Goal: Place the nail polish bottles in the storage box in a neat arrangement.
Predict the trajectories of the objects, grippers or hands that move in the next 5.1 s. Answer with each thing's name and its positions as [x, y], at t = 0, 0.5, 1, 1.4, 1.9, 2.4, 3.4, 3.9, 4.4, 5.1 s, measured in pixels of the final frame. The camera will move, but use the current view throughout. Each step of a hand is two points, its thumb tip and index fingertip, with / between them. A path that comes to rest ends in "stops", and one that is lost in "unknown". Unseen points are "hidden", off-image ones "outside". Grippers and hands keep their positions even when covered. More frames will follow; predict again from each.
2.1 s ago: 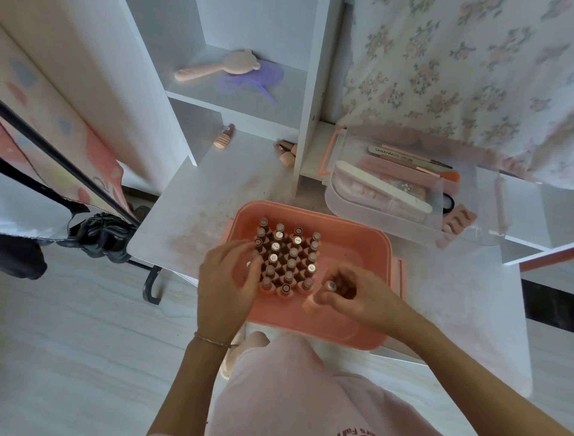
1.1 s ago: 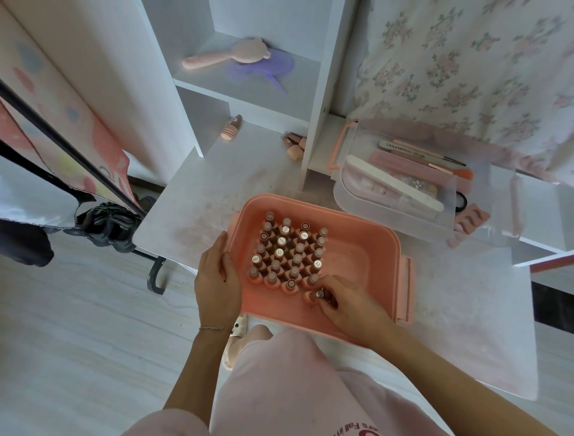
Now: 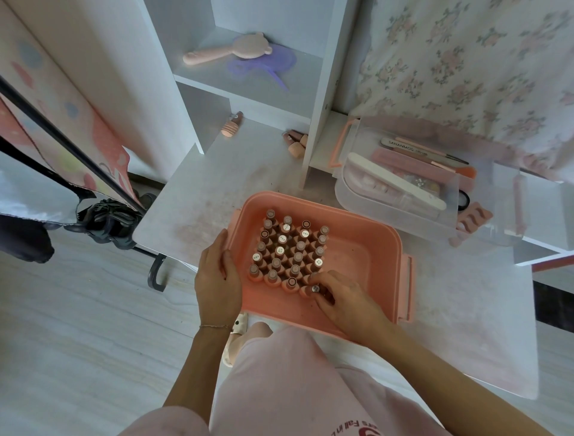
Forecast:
pink nail polish bottle: [300, 138] [300, 138] [300, 138] [300, 138] [297, 140] [284, 144] [236, 149] [344, 257] [345, 251] [342, 243]
pink nail polish bottle: [295, 147] [295, 147] [295, 147] [295, 147] [287, 141] [271, 159] [220, 173] [243, 209] stops
left hand: [224, 250]/[223, 229] [224, 250]/[223, 229] [227, 245]/[226, 229] [204, 193]/[205, 186] [213, 217]/[200, 196] [214, 216]/[202, 194] [220, 178]/[228, 180] [254, 220]/[247, 209] stops
right hand: [311, 287]/[307, 278] [310, 288]/[305, 277] [316, 262]/[308, 250] [258, 176]/[255, 153] [269, 146]/[287, 130] [265, 159]/[269, 155] [224, 150]/[211, 135] [330, 258]/[324, 252] [341, 251]/[340, 246] [339, 247]/[340, 238]

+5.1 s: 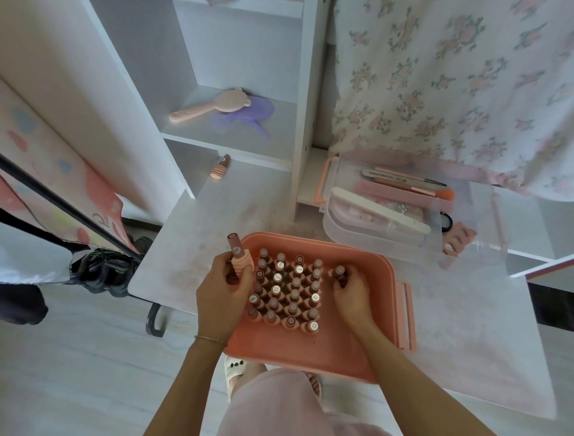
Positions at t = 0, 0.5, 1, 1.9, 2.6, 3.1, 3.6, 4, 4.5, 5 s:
pink nail polish bottle: [239, 255] [241, 255] [242, 255] [290, 291] [348, 291] [336, 287] [334, 286] [333, 284] stops
left hand: [250, 266]/[242, 257] [253, 267]/[244, 257] [252, 267]/[244, 258] [293, 300]/[301, 280] [241, 263]/[227, 245] [231, 264]/[228, 248] stops
right hand: [335, 278]/[334, 269] [330, 278]/[331, 267] [332, 278]/[332, 268] [314, 285]/[312, 267] [341, 289]/[345, 286] [336, 286]/[335, 275] [333, 289]/[337, 288] [333, 289]/[335, 284] [337, 293]/[334, 284] [342, 296]/[343, 287]

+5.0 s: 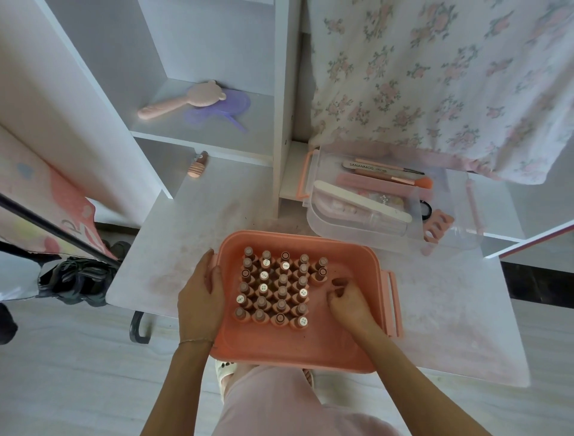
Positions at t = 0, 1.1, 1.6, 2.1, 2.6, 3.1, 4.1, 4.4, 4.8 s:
pink nail polish bottle: [197, 166] [197, 166] [196, 174] [198, 196] [314, 261] [328, 294] [322, 287] stops
left hand: [216, 266]/[211, 247] [163, 263]/[148, 252] [161, 263]/[153, 258] [158, 255]/[146, 244] [219, 264]/[203, 246] [210, 272]/[207, 256] stops
right hand: [330, 289]/[330, 280] [194, 179]/[208, 180] [194, 176]/[200, 166] [196, 203]/[198, 194] [308, 270]/[304, 251] [326, 295]/[323, 284] [319, 289]/[324, 285] stops

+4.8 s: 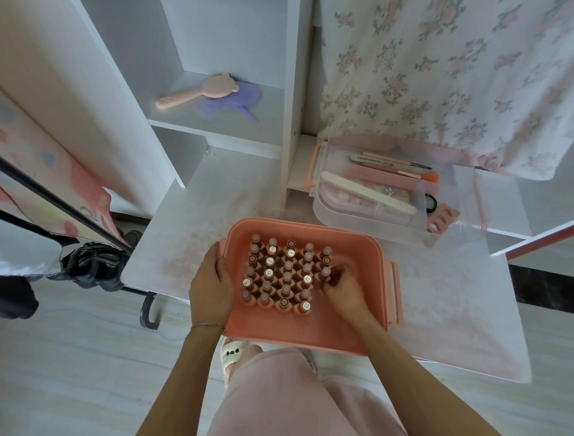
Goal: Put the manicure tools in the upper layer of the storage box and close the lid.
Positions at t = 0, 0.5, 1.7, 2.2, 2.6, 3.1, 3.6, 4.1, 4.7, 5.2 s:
white and pink nail file: [369, 192] [369, 192] [364, 198] [388, 159] [364, 172] [339, 193] [339, 190] [348, 173] [360, 172] [365, 172]
pink nail buffer file: [384, 177] [384, 177] [384, 177] [384, 177] [384, 177] [383, 174] [391, 175] [410, 133] [394, 156] [379, 161]
left hand: [220, 255]/[217, 240] [224, 256]/[211, 238] [316, 188]/[310, 170] [338, 175]/[319, 169] [344, 156]/[358, 155] [321, 154]/[336, 155] [320, 152]/[336, 144] [346, 147]/[338, 144] [350, 147]/[357, 143] [357, 146]/[349, 141]
right hand: [321, 279]/[326, 273] [330, 270]/[332, 268] [363, 193]/[359, 186] [396, 160]/[386, 153] [393, 155]/[386, 140] [382, 168]/[378, 178] [386, 176]/[377, 182] [405, 130]/[386, 123] [384, 161]/[386, 146] [384, 167]/[384, 157]

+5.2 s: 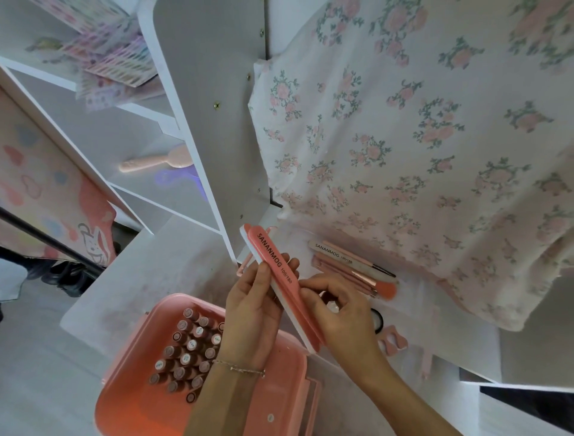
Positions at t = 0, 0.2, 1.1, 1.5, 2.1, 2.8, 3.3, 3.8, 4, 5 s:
white and pink nail file: [278, 290] [273, 283] [269, 298] [266, 299] [260, 297] [275, 302] [275, 288] [278, 282] [278, 283] [250, 286]
pink nail buffer file: [289, 286] [283, 279] [278, 294] [275, 295] [269, 293] [279, 298] [280, 284] [284, 278] [284, 277] [246, 291]
grey nail file: [350, 260] [350, 260] [341, 263] [333, 265] [327, 255] [314, 192] [325, 204] [313, 224] [303, 250] [254, 278]
left hand: [268, 264]/[276, 248] [262, 264]/[268, 251] [258, 269]/[272, 258] [259, 270]/[272, 258] [255, 267]/[270, 256] [285, 279]/[278, 246] [286, 281]/[289, 257] [292, 274]/[295, 253] [288, 271]/[299, 249] [246, 254]/[251, 247]
right hand: [298, 290]/[293, 283] [285, 303]/[285, 273] [346, 257]/[338, 251] [321, 257]/[309, 239] [320, 252]/[321, 247] [327, 185]/[335, 175] [338, 170]/[337, 158] [322, 198]/[316, 189] [318, 201]/[308, 185] [291, 326]/[284, 322]

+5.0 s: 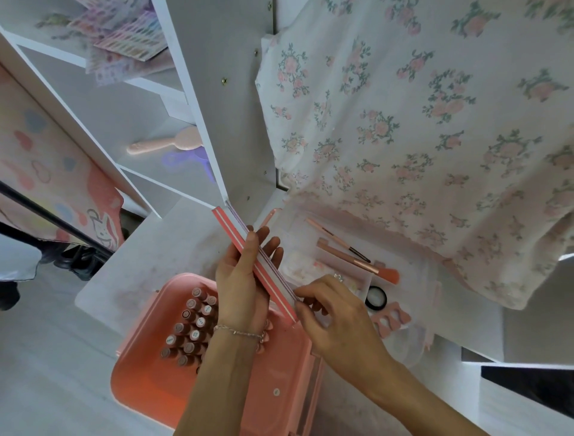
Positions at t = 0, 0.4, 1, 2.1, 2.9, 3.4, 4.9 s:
white and pink nail file: [257, 263] [258, 260] [262, 257] [260, 254] [291, 240] [324, 226] [334, 226]
pink nail buffer file: [254, 266] [253, 263] [259, 262] [257, 258] [288, 243] [322, 229] [332, 229]
grey nail file: [261, 255] [261, 251] [271, 253] [265, 247] [296, 236] [329, 224] [337, 223]
left hand: [253, 233]/[258, 225] [253, 230]/[256, 225] [261, 239]/[268, 235] [263, 240]/[268, 234] [292, 228]/[298, 223] [317, 228]/[321, 219] [332, 219]/[334, 222]
right hand: [297, 301]/[290, 298] [294, 294]/[279, 296] [325, 282]/[316, 256] [356, 245]/[347, 234] [312, 264]/[311, 243] [345, 250]/[347, 232] [364, 242]/[352, 243]

